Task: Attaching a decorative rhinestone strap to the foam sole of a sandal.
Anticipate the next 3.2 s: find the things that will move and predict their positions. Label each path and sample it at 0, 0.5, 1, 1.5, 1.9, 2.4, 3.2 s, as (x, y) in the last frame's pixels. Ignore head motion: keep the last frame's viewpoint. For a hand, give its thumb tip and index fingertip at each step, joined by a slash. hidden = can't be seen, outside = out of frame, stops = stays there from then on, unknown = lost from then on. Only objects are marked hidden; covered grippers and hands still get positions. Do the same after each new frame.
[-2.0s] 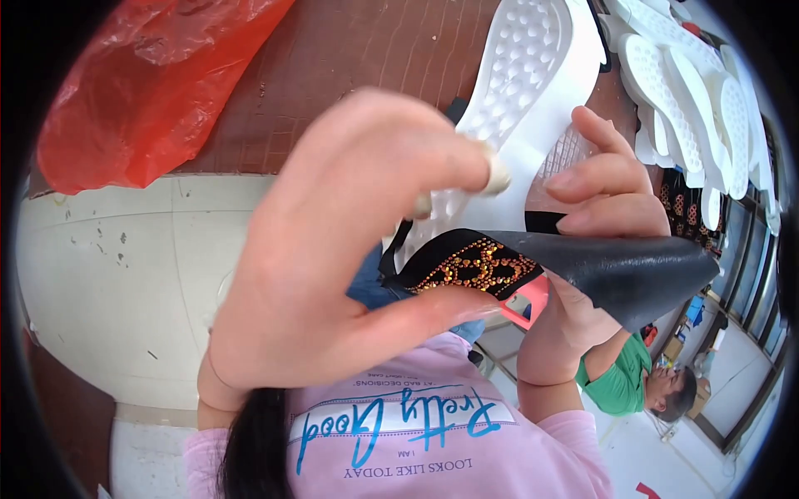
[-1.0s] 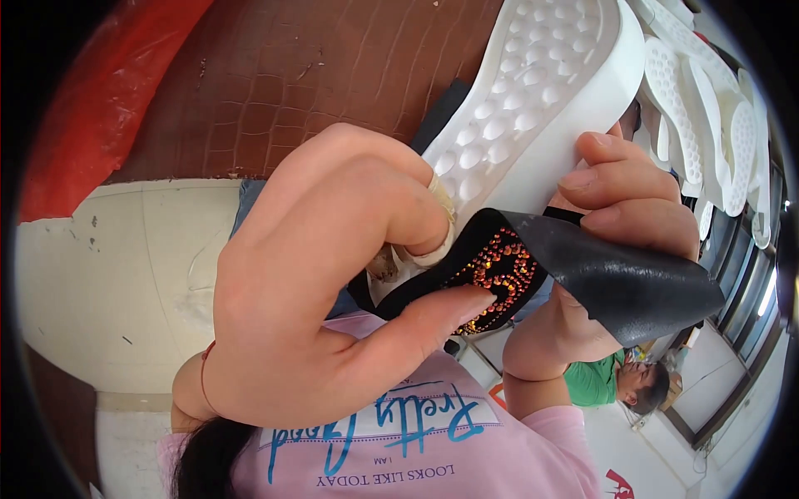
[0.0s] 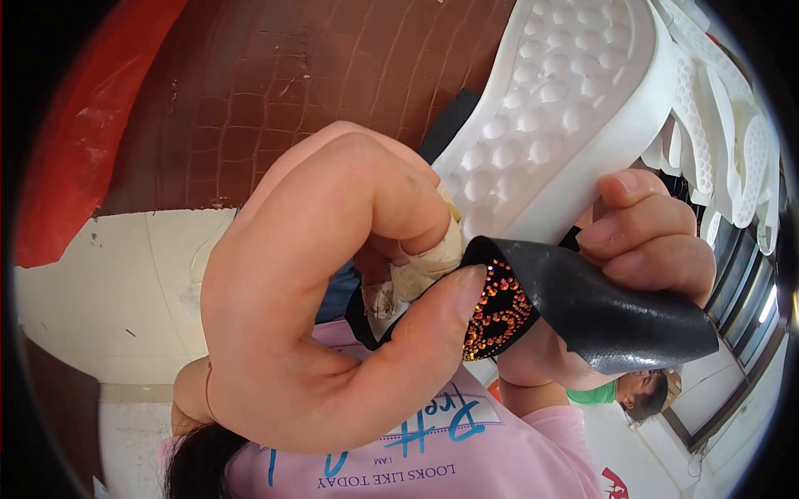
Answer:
white foam sandal sole: (537, 143) (541, 178) (545, 182) (544, 216) (583, 246) (585, 223) (558, 152)
black rhinestone strap: (502, 306) (500, 325) (478, 335) (472, 354) (513, 361) (509, 321) (533, 298)
left hand: (432, 302)/(430, 251) (455, 302)/(449, 241) (438, 289)/(449, 238) (419, 331)/(427, 273) (492, 375)/(513, 236) (548, 302)/(602, 164) (615, 227)/(610, 195)
right hand: (554, 296)/(619, 282) (539, 306)/(613, 287) (535, 300)/(612, 281) (529, 302)/(597, 298) (554, 292)/(622, 274) (586, 294)/(670, 232) (544, 282)/(604, 206)

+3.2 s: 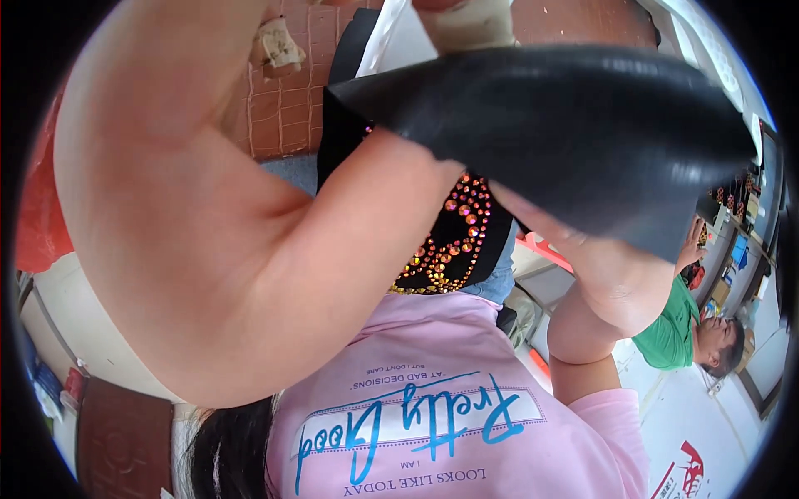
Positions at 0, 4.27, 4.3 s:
white foam sandal sole: (399, 37) outside outside
black rhinestone strap: (456, 231) (397, 220) (400, 219)
left hand: (509, 79)/(436, 30) (303, 125)/outside (307, 127)/outside
right hand: (511, 216)/(550, 91) (505, 144)/(512, 39) (509, 144)/(517, 39)

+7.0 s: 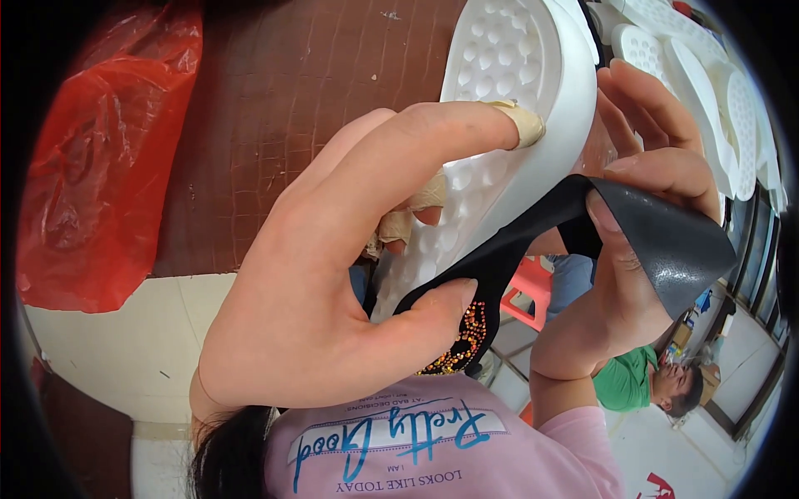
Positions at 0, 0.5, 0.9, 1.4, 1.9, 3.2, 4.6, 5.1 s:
white foam sandal sole: (499, 175) (505, 139) (493, 114) (498, 107) (481, 126) (526, 53) hidden hidden
black rhinestone strap: (468, 331) (473, 321) (467, 311) (469, 305) (476, 318) (484, 328) (457, 341) (463, 319)
left hand: (428, 300)/(486, 131) (436, 287)/(451, 190) (454, 254)/(446, 181) (482, 239)/(450, 186) (517, 175)/(473, 74) (504, 236)/(493, 165) (435, 317)/(434, 272) (421, 278)/(428, 250)
right hand: (575, 203)/(606, 161) (579, 162)/(606, 152) (569, 130)/(591, 123) (572, 138)/(584, 126) (583, 159)/(592, 128) (620, 116)/(637, 76) (522, 305)/(514, 262) (519, 287)/(513, 283)

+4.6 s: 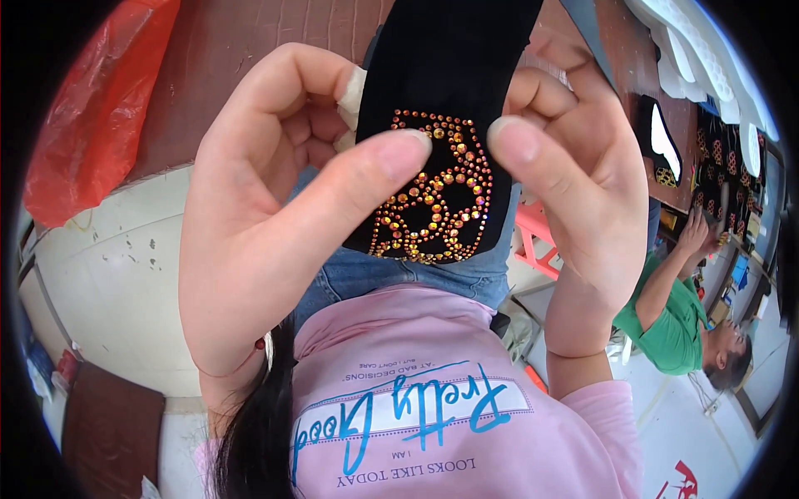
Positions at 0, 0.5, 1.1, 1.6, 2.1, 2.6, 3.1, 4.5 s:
black rhinestone strap: (434, 193) (439, 159) (439, 165) (419, 178) (443, 176) (448, 181) (439, 197) (423, 190)
left hand: (388, 141)/(387, 99) (364, 98)/(381, 85) (333, 89)/(353, 58) (337, 123)/(367, 106) (349, 178)/(373, 158) (371, 179)/(371, 162) (357, 214)/(374, 167) (352, 176)/(365, 148)
right hand: (519, 119)/(495, 76) (514, 113)/(504, 112) (533, 115)/(514, 123) (503, 149)/(476, 151) (517, 196)/(498, 190) (516, 201)/(500, 193) (485, 241)/(475, 212) (444, 222)/(459, 196)

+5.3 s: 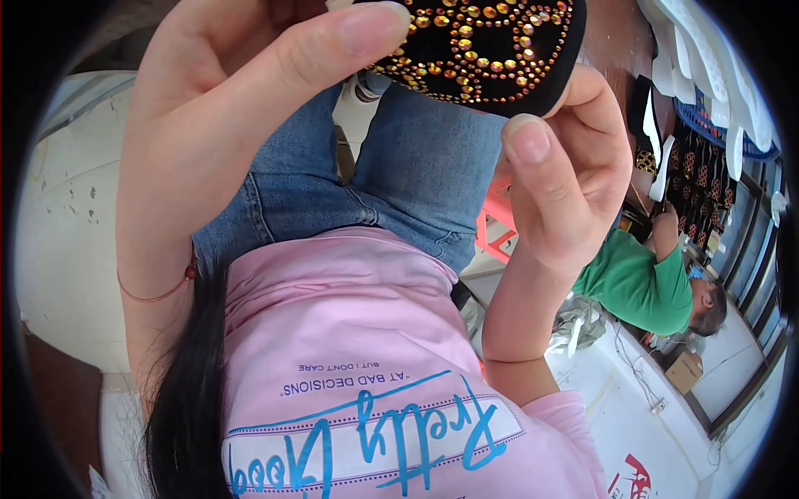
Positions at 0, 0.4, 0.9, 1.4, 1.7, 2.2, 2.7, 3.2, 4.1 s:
left hand: (361, 25)/(381, 3) (389, 40)/(367, 12) (396, 37)/(371, 9) unknown
right hand: (515, 136)/(527, 74) (500, 139)/(520, 92) (498, 120)/(527, 78) (626, 91)/(661, 26) unknown

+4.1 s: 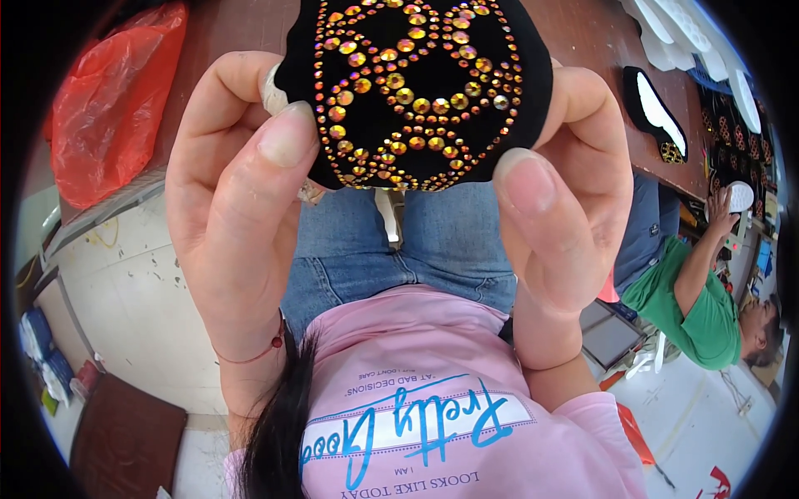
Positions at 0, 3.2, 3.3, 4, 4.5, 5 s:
black rhinestone strap: (415, 94) (426, 184) (425, 184) (427, 178) stops
left hand: (256, 132)/(296, 78) (383, 221)/(388, 185) (381, 220)/(388, 185) (381, 218)/(395, 189) (382, 210)/(391, 186) (385, 206)/(375, 183)
right hand: (518, 186)/(517, 128) (453, 226)/(459, 186) (451, 225)/(458, 185) (429, 214)/(447, 176) (434, 212)/(447, 175) (434, 211)/(443, 170)

